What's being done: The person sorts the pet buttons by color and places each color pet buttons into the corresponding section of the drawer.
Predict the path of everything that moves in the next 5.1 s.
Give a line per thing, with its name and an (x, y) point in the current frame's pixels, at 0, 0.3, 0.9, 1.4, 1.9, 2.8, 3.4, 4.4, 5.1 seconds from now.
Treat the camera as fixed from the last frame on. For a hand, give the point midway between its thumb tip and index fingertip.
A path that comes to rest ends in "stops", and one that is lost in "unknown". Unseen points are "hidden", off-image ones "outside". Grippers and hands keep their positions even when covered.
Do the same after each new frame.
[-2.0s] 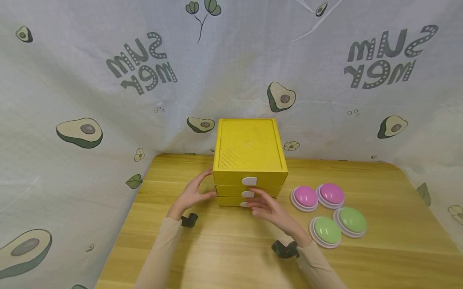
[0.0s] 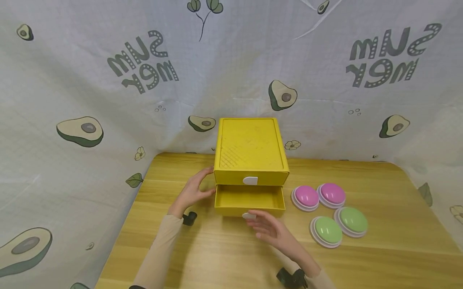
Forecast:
yellow middle drawer with white handle: (250, 201) (250, 205) (251, 209) (251, 212) stops
right hand: (261, 224) (263, 230) (265, 243) (266, 250) (267, 255) (266, 255) (266, 255) (322, 238) (355, 230)

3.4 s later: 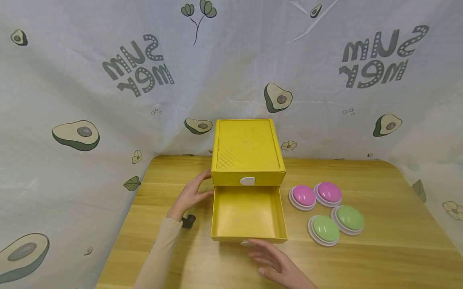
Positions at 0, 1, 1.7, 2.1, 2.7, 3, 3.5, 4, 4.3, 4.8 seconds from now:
right hand: (264, 256) (319, 236) (352, 228) (353, 228) (349, 231) (349, 232) (344, 230) (339, 228) stops

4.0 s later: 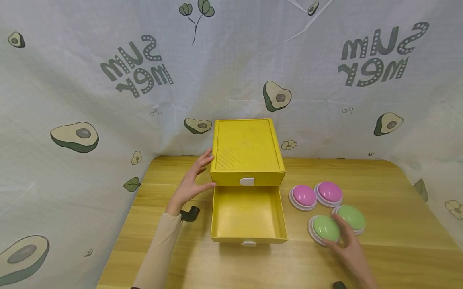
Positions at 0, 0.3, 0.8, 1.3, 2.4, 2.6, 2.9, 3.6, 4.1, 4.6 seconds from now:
green pet button: (325, 230) (325, 230) (324, 229) (325, 228) (296, 208) (279, 209) (253, 212) (232, 214) (231, 216) (230, 222)
right hand: (340, 228) (338, 228) (338, 228) (341, 226) (311, 208) (292, 209) (265, 210) (241, 213) stops

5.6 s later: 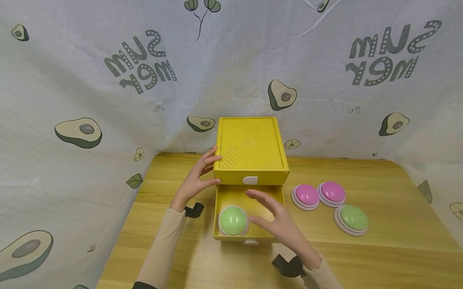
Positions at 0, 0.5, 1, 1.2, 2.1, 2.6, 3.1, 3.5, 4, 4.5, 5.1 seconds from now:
green pet button: (352, 219) (352, 219) (352, 219) (352, 219) (352, 219) (352, 219) (352, 219) (352, 219) (352, 219) (353, 219) (343, 205)
right hand: (257, 206) (286, 201) (314, 200) (325, 200) (352, 206) (362, 210) (364, 214) (365, 216) (366, 216) (368, 216) (359, 203)

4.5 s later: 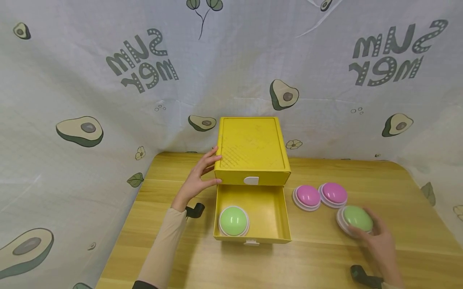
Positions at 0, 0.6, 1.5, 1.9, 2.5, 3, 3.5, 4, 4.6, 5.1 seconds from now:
green pet button: (355, 221) (345, 207) (309, 206) (291, 210) (272, 214) (270, 214) stops
right hand: (370, 218) (361, 204) (322, 206) (304, 210) (282, 213) (276, 214) (277, 215) (280, 213) (283, 232) (271, 260)

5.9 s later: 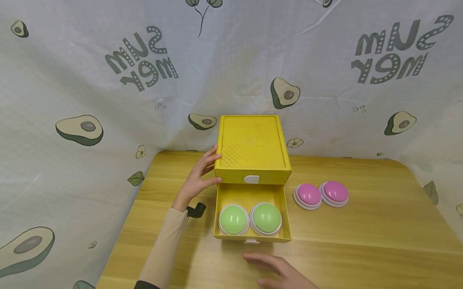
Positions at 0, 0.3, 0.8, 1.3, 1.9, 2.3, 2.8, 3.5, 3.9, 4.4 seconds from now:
yellow middle drawer with white handle: (252, 214) (252, 214) (252, 213) (253, 212) (251, 206) (251, 201) (251, 196) (250, 192) stops
right hand: (260, 270) (259, 266) (260, 258) (261, 254) (260, 236) (258, 225) (257, 211) (256, 200) stops

